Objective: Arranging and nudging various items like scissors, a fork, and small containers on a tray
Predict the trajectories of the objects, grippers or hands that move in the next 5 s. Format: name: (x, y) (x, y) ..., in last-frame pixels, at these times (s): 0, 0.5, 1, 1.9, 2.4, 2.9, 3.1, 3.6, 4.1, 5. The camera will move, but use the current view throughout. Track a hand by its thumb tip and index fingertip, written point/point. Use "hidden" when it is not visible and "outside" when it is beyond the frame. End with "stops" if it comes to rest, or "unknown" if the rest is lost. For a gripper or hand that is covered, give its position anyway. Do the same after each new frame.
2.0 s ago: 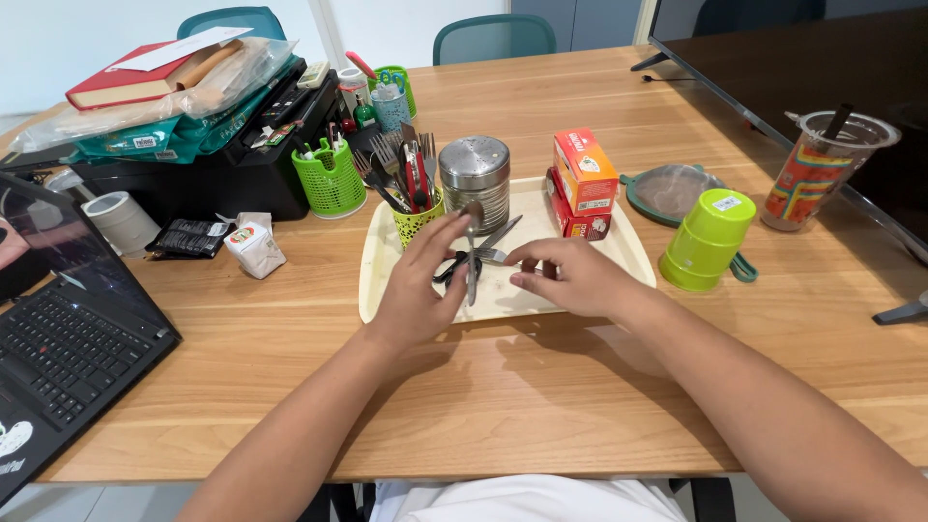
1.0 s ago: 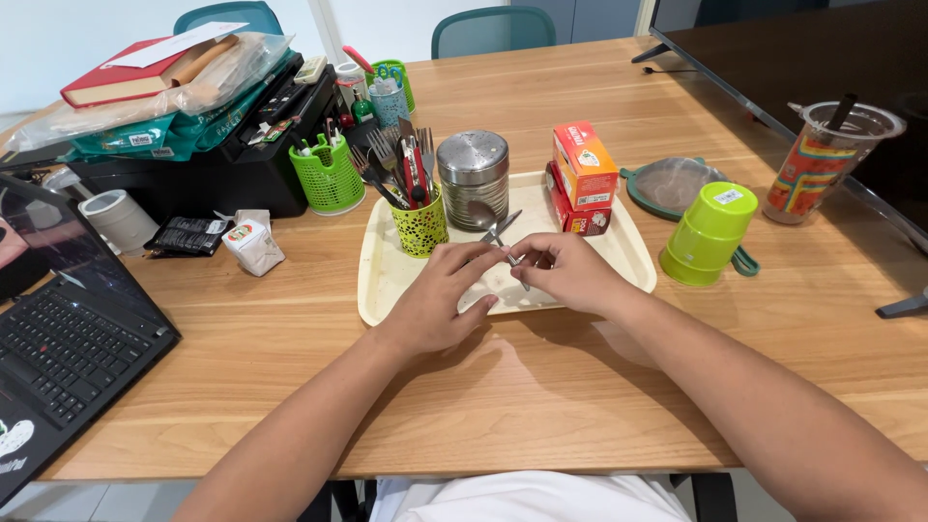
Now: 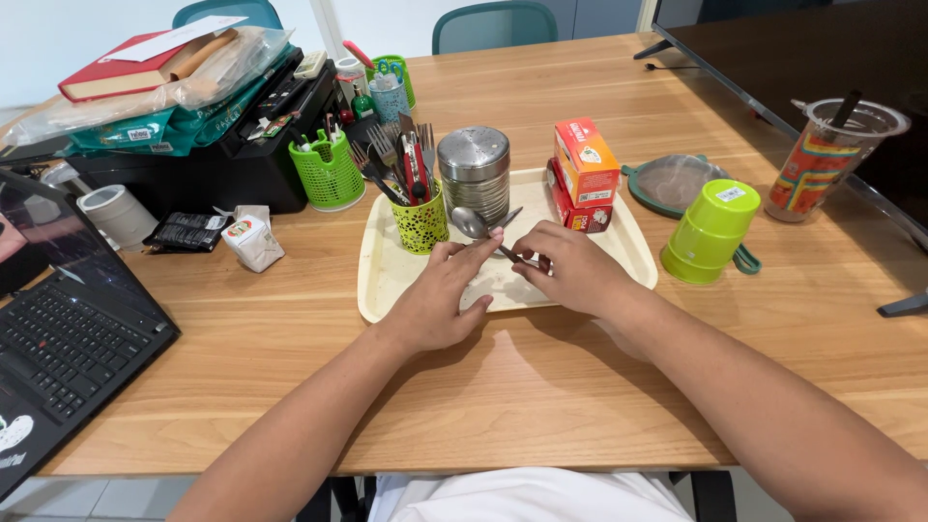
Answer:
metal spoon: (497, 245) (518, 237) (529, 233) (521, 247) stops
black pen: (387, 190) (387, 190) (387, 190) (387, 190) (387, 190) (387, 190) (387, 190) (387, 190) (381, 183) (436, 210)
left hand: (487, 299)/(503, 237) (486, 300)/(507, 254) (457, 270)/(461, 238) (455, 270)/(460, 239) (434, 250)/(441, 239) (433, 251)/(441, 243) (440, 254)/(443, 249) (432, 249)/(437, 240) (404, 216)/(396, 186) (419, 213)/(430, 201)
right hand: (519, 266)/(517, 255) (538, 246)/(531, 241) (561, 240)/(556, 236) (549, 253)/(542, 249) (557, 245)/(553, 239) (552, 243)/(546, 230) (550, 245)/(547, 236) (553, 242)/(542, 228) (547, 249)/(540, 240) (540, 253)/(534, 237)

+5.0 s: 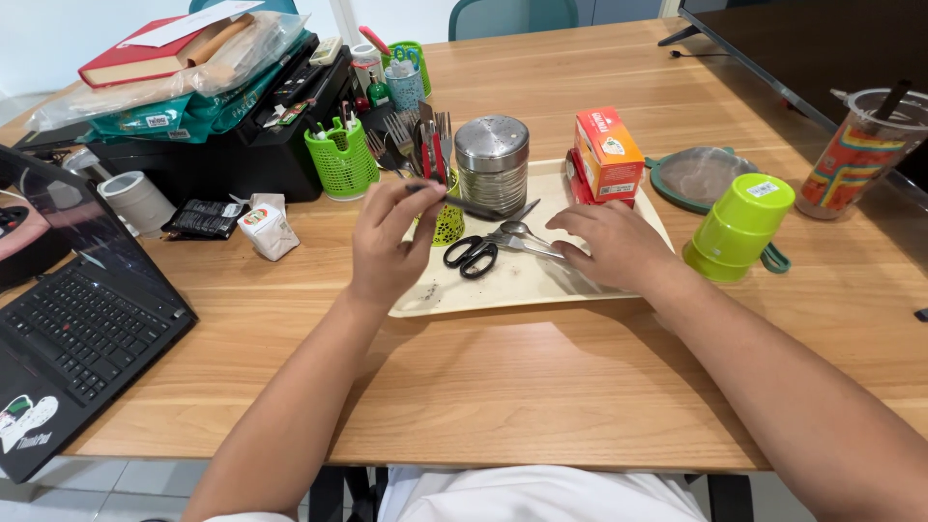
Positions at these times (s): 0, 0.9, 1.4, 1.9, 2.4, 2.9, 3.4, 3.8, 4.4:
black pen: (455, 202) (511, 234) (532, 235) (524, 243) (507, 238) (494, 251) (497, 255) (517, 219) (514, 221)
left hand: (437, 204)/(449, 192) (488, 259)/(483, 241) (499, 281)/(509, 261) (497, 280)/(506, 262) (479, 254)/(481, 234) (474, 238)/(475, 225) (477, 242)/(479, 227) (490, 263)/(487, 233) (488, 271)/(495, 227)
right hand: (558, 246)/(552, 230) (562, 220)/(573, 229) (559, 217)/(562, 196) (557, 224)/(557, 203) (564, 239)/(558, 226) (539, 279)/(515, 248) (534, 289)/(514, 254) (537, 272)/(534, 230) (540, 274)/(532, 226)

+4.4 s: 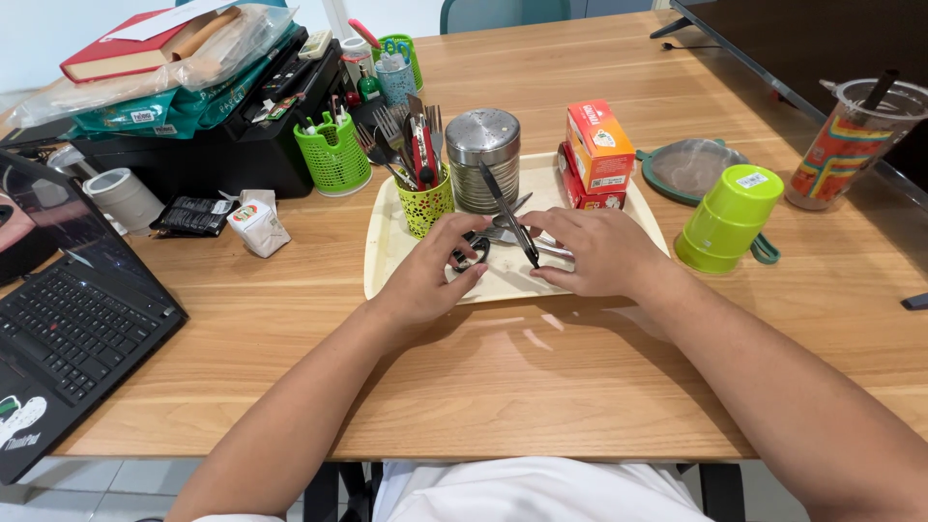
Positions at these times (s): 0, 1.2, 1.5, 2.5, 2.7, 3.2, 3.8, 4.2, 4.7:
black pen: (509, 215) (499, 235) (501, 231) (550, 209) (553, 216) (552, 224) stops
left hand: (483, 266)/(489, 221) (480, 267)/(493, 204) (482, 272)/(494, 203) (478, 266)/(485, 199) (470, 262)/(476, 198) (451, 249)/(452, 193) (422, 230)/(416, 184) (400, 212)/(399, 187) (401, 207)/(399, 195)
right hand: (536, 268)/(527, 220) (528, 254)/(520, 239) (526, 259)/(518, 248) (577, 229)/(582, 219) (573, 233)/(579, 223) (574, 239)/(576, 229) (574, 237)/(578, 234) (580, 226)/(578, 221) (576, 225)/(569, 213)

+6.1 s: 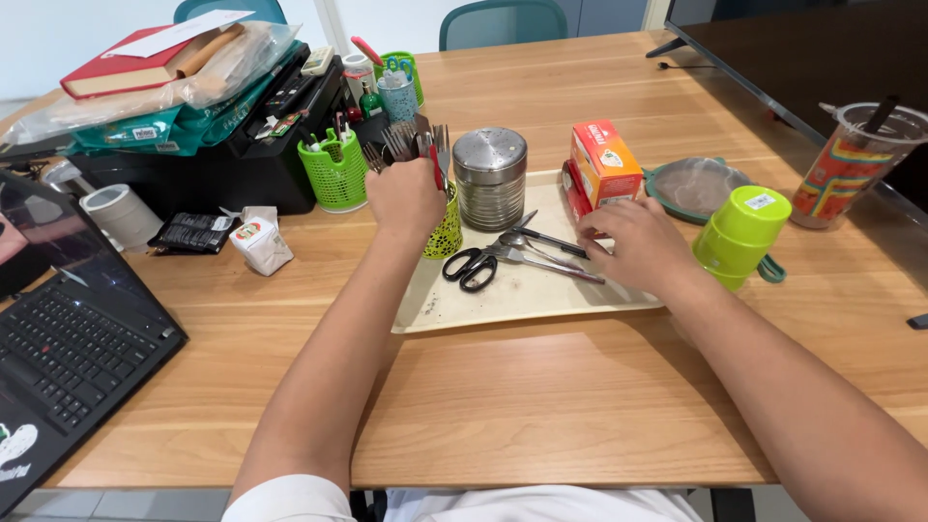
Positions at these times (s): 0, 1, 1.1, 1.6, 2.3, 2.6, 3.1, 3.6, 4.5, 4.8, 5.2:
red box cutter: (432, 162) (520, 245) (520, 246) (522, 243) (494, 268) (492, 274) (492, 277) (492, 284) (494, 289) (496, 292) (499, 297)
left hand: (433, 196)/(428, 184) (496, 273)/(495, 252) (496, 273)/(496, 252) (493, 267)/(494, 250) (468, 280)/(473, 253) (468, 285)/(474, 251) (470, 288)/(471, 257) (472, 296)/(480, 260) (478, 302)/(486, 261) (481, 304)/(488, 265) (484, 305)/(490, 270)
right hand: (584, 246)/(580, 230) (562, 239)/(566, 205) (567, 231)/(572, 197) (571, 230)/(575, 202) (588, 235)/(578, 216) (588, 236)/(582, 224) (581, 242)/(579, 232) (596, 249)/(588, 240) (597, 254)/(589, 236) (592, 260)/(583, 238) (589, 261)/(581, 238)

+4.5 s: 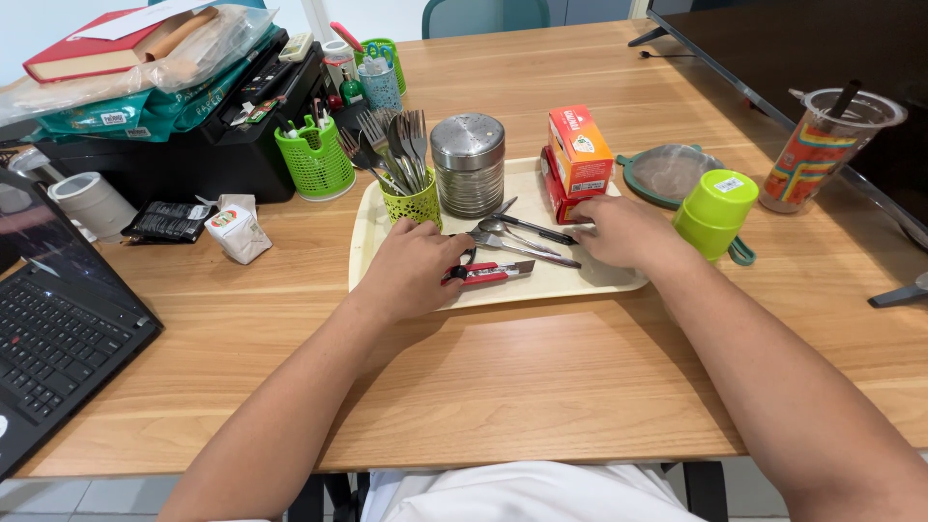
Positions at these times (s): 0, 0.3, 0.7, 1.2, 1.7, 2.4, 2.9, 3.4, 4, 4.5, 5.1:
black pen: (535, 229) (535, 229) (535, 229) (535, 229) (537, 230) (529, 231) (530, 238) (529, 240) (531, 243) (532, 247) (527, 253)
red box cutter: (476, 273) (478, 276) (481, 281) (485, 287) stops
left hand: (460, 286)/(468, 245) (463, 287)/(469, 249) (466, 289)/(472, 254) (469, 293)/(475, 262) (459, 270)/(462, 250) (446, 274)/(454, 268) (443, 278)/(446, 278) (448, 277)/(453, 268) (466, 287)/(473, 282) (466, 293)/(472, 284) (460, 279)/(465, 275)
right hand: (578, 238)/(571, 220) (573, 244)/(565, 223) (570, 244)/(563, 223) (569, 246)/(560, 224) (555, 255)/(548, 229) (547, 266)/(538, 245) (552, 268)/(539, 249) (562, 254)/(542, 240) (564, 248)/(547, 245) (561, 252)/(542, 248) (564, 255)/(541, 250)

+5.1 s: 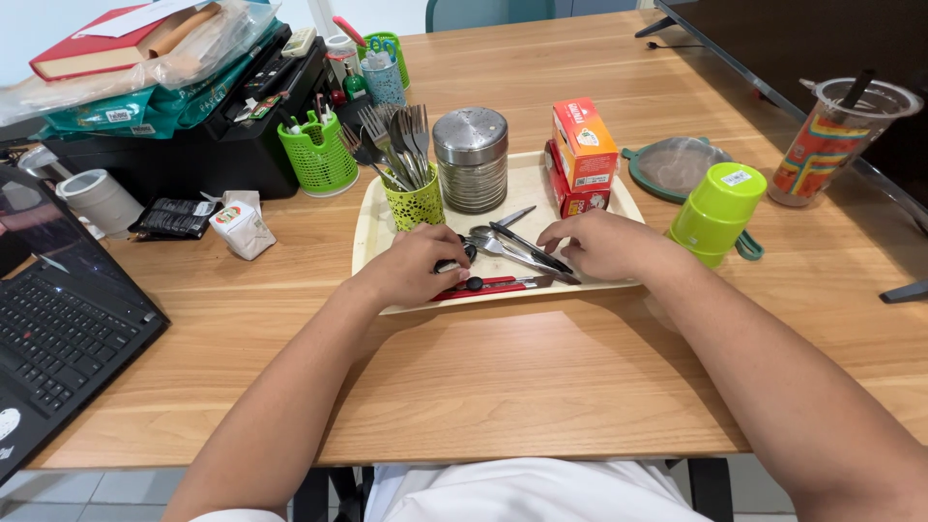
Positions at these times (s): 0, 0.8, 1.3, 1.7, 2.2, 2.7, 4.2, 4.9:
metal fork: hidden (371, 158) (371, 158) (371, 158) (371, 159) (361, 134) (500, 215) (502, 218)
left hand: (463, 275)/(468, 270) (446, 255)/(450, 252) (434, 232)/(441, 229) (412, 204)/(400, 178) (388, 192)/(358, 146) (381, 186)/(340, 120) (494, 270)/(514, 214) (493, 270)/(514, 215)
right hand: (568, 250)/(544, 245) (563, 250)/(548, 241) (555, 245)/(553, 237) (557, 246)/(556, 239) (556, 245)/(555, 238) (556, 244)/(554, 234) (530, 243)/(523, 237) (532, 249)/(526, 236)

